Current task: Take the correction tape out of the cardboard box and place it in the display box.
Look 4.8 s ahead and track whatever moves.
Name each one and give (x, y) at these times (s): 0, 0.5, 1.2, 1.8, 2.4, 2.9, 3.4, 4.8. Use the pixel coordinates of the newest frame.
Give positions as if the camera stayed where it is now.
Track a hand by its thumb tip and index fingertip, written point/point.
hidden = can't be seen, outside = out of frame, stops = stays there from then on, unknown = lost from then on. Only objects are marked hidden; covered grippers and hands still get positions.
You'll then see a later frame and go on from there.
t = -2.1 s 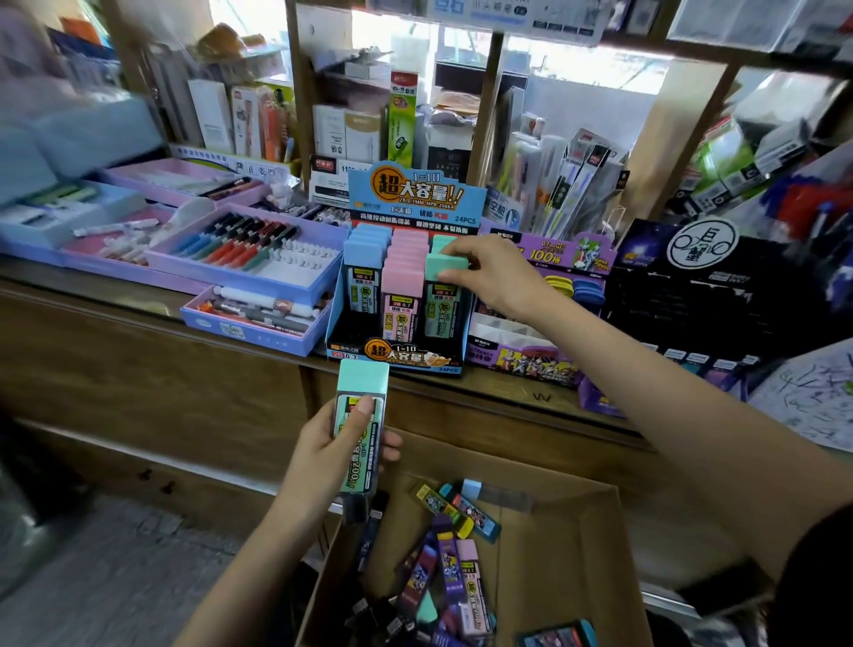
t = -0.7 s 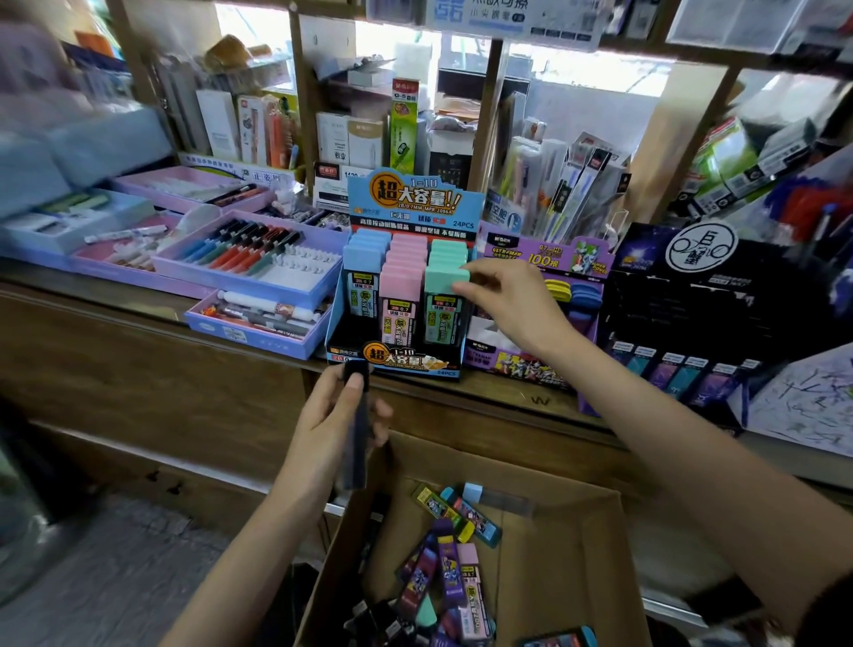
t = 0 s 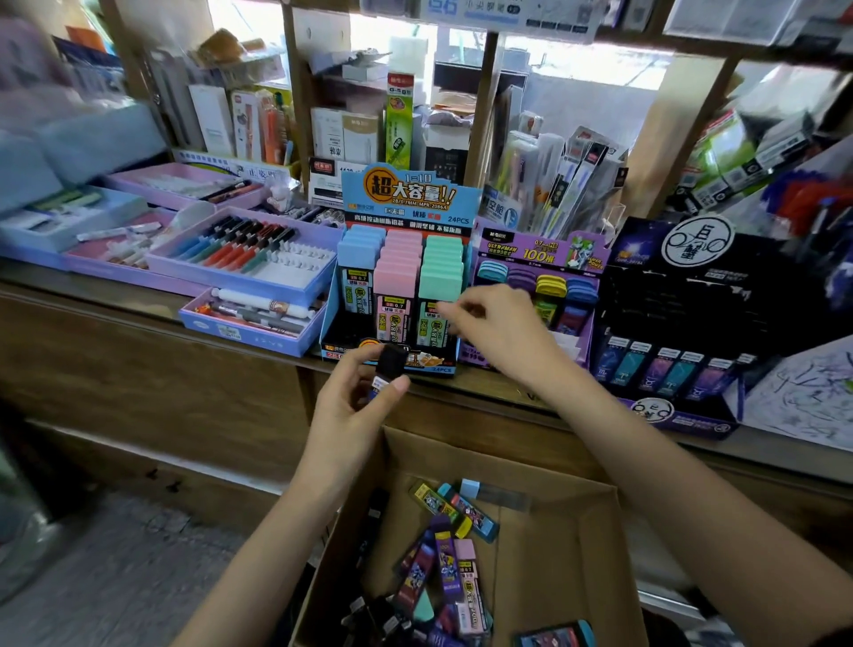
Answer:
slim black-capped blue case: (384, 376) (536, 379) (759, 367) (733, 378) stops
teal cartoon correction tape case: (556, 636) (556, 636) (556, 636) (556, 636) (556, 636) (546, 624) (414, 537) (449, 525)
purple cartoon correction tape case: (448, 560) (448, 560) (448, 560) (448, 560) (448, 560) (448, 560) (448, 560) (499, 522)
pink correction tape case: (468, 586) (468, 586) (468, 586) (468, 586) (468, 586) (468, 586) (468, 581) (476, 538)
left hand: (404, 381)/(393, 347) (567, 393)/(563, 350) (604, 383)/(577, 345) (610, 391)/(596, 350) (547, 617)/(536, 589) (535, 630)/(523, 595) (417, 546)/(400, 542) (462, 523)/(457, 526)
right hand: (435, 302)/(445, 322) (555, 360)/(559, 356) (794, 342)/(781, 325) (763, 345)/(768, 320) (612, 568)/(621, 535) (618, 581)/(623, 544) (475, 572)/(480, 569) (491, 536)/(491, 518)

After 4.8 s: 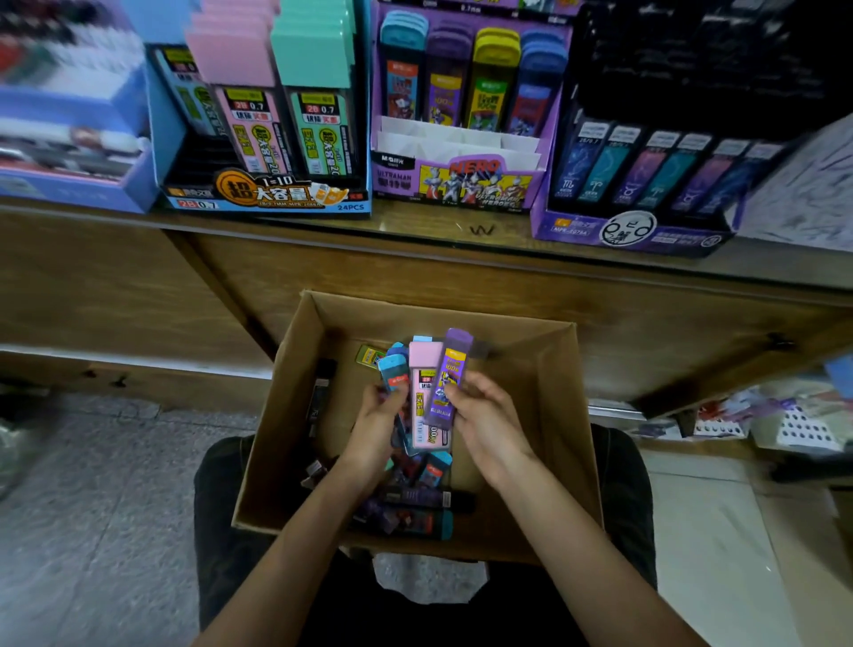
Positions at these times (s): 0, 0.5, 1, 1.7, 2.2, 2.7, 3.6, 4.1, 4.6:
teal cartoon correction tape case: (396, 387) (411, 364) (424, 264) (155, 196) (87, 203) (97, 202) (148, 192) (151, 238) (55, 263)
purple cartoon correction tape case: (449, 378) (474, 351) (624, 185) (400, 16) (432, 36) (463, 33) hidden hidden hidden
pink correction tape case: (426, 395) (456, 383) (487, 282) (224, 209) (156, 212) (172, 219) (228, 214) (249, 166) (212, 78)
dark blue cartoon correction tape case: hidden hidden hidden hidden hidden hidden hidden (176, 137) (95, 167)
left hand: (410, 383)/(406, 386) (459, 371)/(439, 339) (465, 282)/(453, 252) (240, 207)/(239, 182) (186, 209)/(194, 188) (196, 217)/(204, 188) (245, 210)/(248, 173) (169, 195)/(198, 166) (79, 215)/(132, 204)
right hand: (441, 391)/(443, 373) (484, 324)/(471, 329) (644, 165)/(653, 154) outside (440, 11)/outside (485, 9)/outside (371, 86)/(382, 72) (283, 104)/(283, 86) (226, 41)/outside

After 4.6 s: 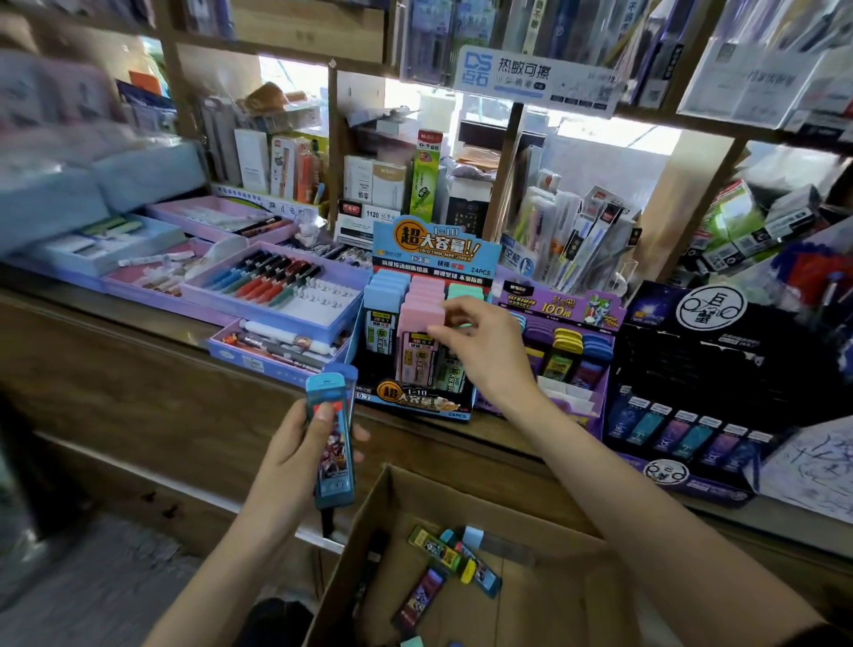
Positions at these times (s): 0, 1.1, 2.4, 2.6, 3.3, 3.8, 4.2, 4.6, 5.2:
teal cartoon correction tape case: (331, 439) (360, 444) (488, 443) (491, 445) (501, 447) (511, 434) (526, 358) (507, 339) (504, 350)
dark blue cartoon correction tape case: (344, 380) (373, 376) (587, 357) (586, 355) (585, 363) (589, 371) (590, 374) (590, 377) (590, 381)
left hand: (328, 406)/(350, 401) (363, 412)/(382, 404) (498, 414)/(510, 411) (503, 416)/(512, 412) (515, 418)/(524, 417) (524, 405)/(537, 403) (495, 387)/(490, 368) (434, 410)/(423, 384) (437, 478)/(438, 455)
right hand: (426, 327)/(430, 308) (410, 358)/(424, 387) (620, 337)/(623, 331) (615, 332)/(618, 326) (616, 339)/(616, 332) (575, 348)/(577, 340) (545, 326)/(541, 322) (513, 311)/(511, 303) (519, 394)/(517, 379)

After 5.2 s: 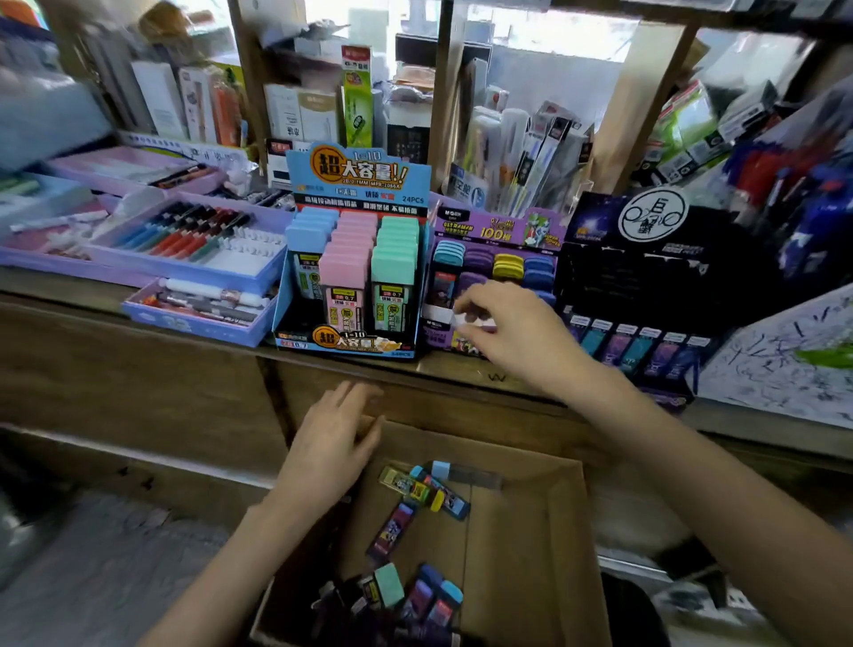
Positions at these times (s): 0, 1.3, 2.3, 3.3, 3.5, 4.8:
slim black-capped purple case: hidden (439, 608) (489, 519) (526, 381) (588, 346) (583, 335)
slim black-capped purple case: hidden hidden (406, 518) (413, 414) (414, 384) (464, 366)
teal cartoon correction tape case: hidden hidden (467, 544) (408, 450) (409, 421) (463, 406)
teal cartoon correction tape case: hidden hidden (459, 573) (404, 474) (403, 450) (455, 436)
left hand: (381, 418)/(383, 395) (381, 613)/(376, 558) (394, 524)/(399, 532) (405, 459)/(410, 432) (406, 431)/(410, 404) (462, 413)/(461, 387)
right hand: (457, 324)/(455, 309) (435, 632)/(446, 586) (492, 542)/(491, 525) (536, 387)/(528, 366) (593, 330)/(608, 310) (578, 328)/(584, 310)

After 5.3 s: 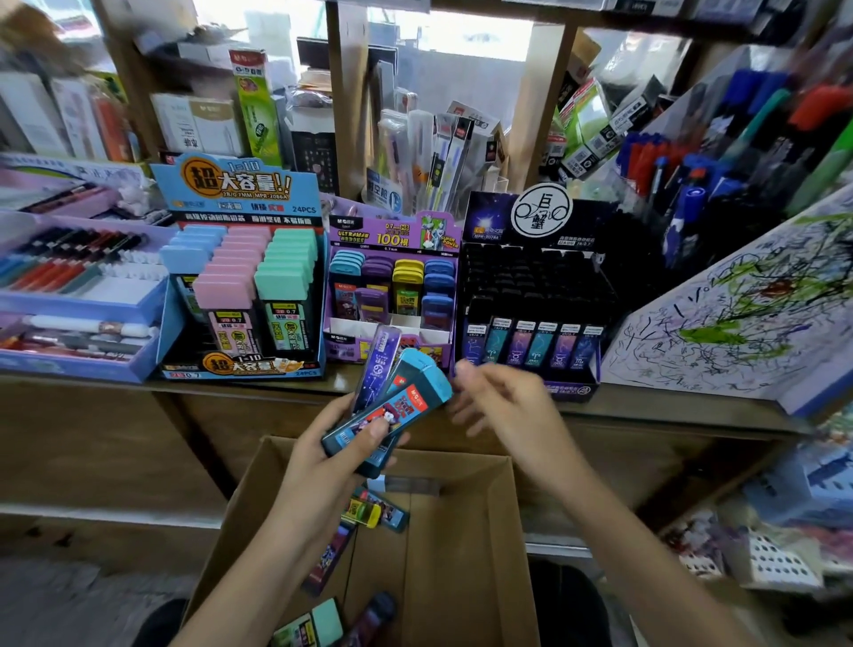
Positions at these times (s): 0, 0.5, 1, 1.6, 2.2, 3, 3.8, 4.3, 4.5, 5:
slim black-capped purple case: (377, 370) (351, 374) (262, 378) (262, 366) (284, 343) (250, 391) (486, 346) (502, 339) (498, 344) (499, 347)
teal cartoon correction tape case: (386, 415) (406, 390) (352, 266) (345, 283) (321, 273) hidden hidden hidden hidden hidden
teal cartoon correction tape case: (381, 450) (358, 408) (279, 411) (278, 400) (296, 362) (346, 287) (344, 296) stops
left hand: (383, 425)/(382, 392) (354, 431)/(355, 401) (263, 432)/(264, 400) (255, 419)/(259, 385) (270, 389)/(284, 368) (214, 385)/(232, 368) (452, 370)/(453, 348) (440, 383)/(441, 333) (439, 383)/(443, 340) (353, 544)/(351, 508)
right hand: (458, 367)/(444, 390) (439, 365)/(436, 360) (356, 250)/(356, 236) (341, 260)/(346, 240) (326, 311)/(319, 301) (337, 268)/(340, 258) (497, 309)/(504, 297) (517, 310)/(518, 297) (513, 316)/(512, 306) (494, 464)/(494, 455)

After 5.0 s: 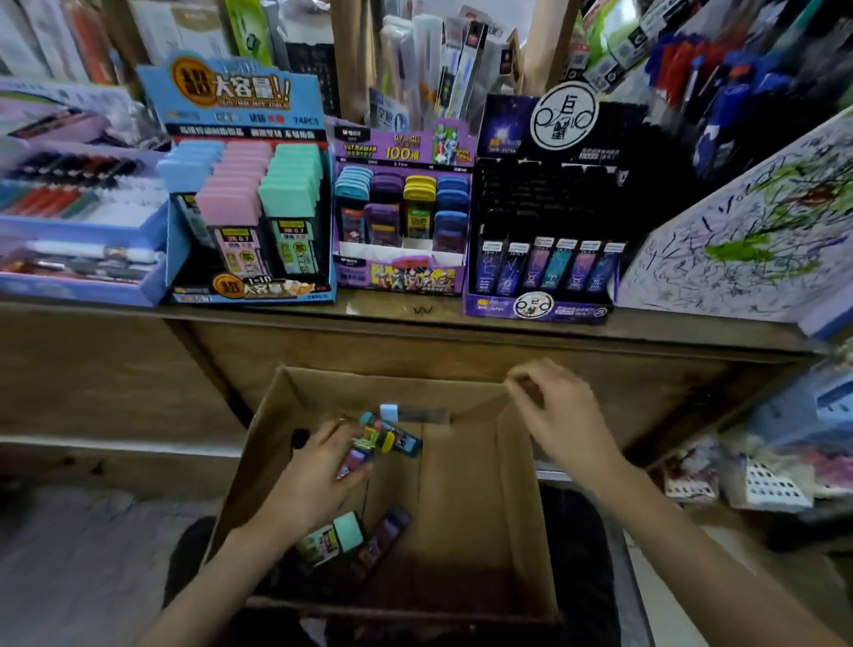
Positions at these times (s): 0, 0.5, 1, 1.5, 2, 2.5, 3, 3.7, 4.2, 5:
yellow cartoon correction tape case: (372, 438) (372, 438) (339, 436) (335, 488) (359, 506) (358, 504) (371, 444) (384, 380) (255, 301) (45, 312)
teal cartoon correction tape case: (393, 435) (393, 435) (397, 444) (392, 461) (382, 462) (367, 465) (416, 419) (402, 405) (280, 332) (50, 334)
light blue correction tape case: (414, 414) (414, 414) (415, 431) (408, 494) (401, 489) (396, 494) (438, 455) (440, 436) (377, 305) (169, 199)
dark blue and red cartoon case: (352, 463) hidden hidden hidden hidden hidden (367, 493) (405, 469) (283, 403) (76, 408)
left hand: (371, 460)/(368, 428) (384, 446)/(377, 410) (407, 453)/(405, 420) (393, 519)/(391, 465) (349, 508)/(347, 472) (349, 511)/(341, 489) (377, 455)/(375, 454) (415, 402)/(421, 385) (276, 318)/(282, 299) (43, 316)/(43, 303)
right hand: (508, 383)/(508, 376) (503, 459)/(520, 430) (502, 456)/(522, 424) (505, 460)/(527, 427) (389, 489)/(388, 437) (385, 491)/(396, 481) (429, 446)/(427, 434) (441, 411)/(425, 404) (391, 291)/(393, 277) (159, 165)/(159, 155)

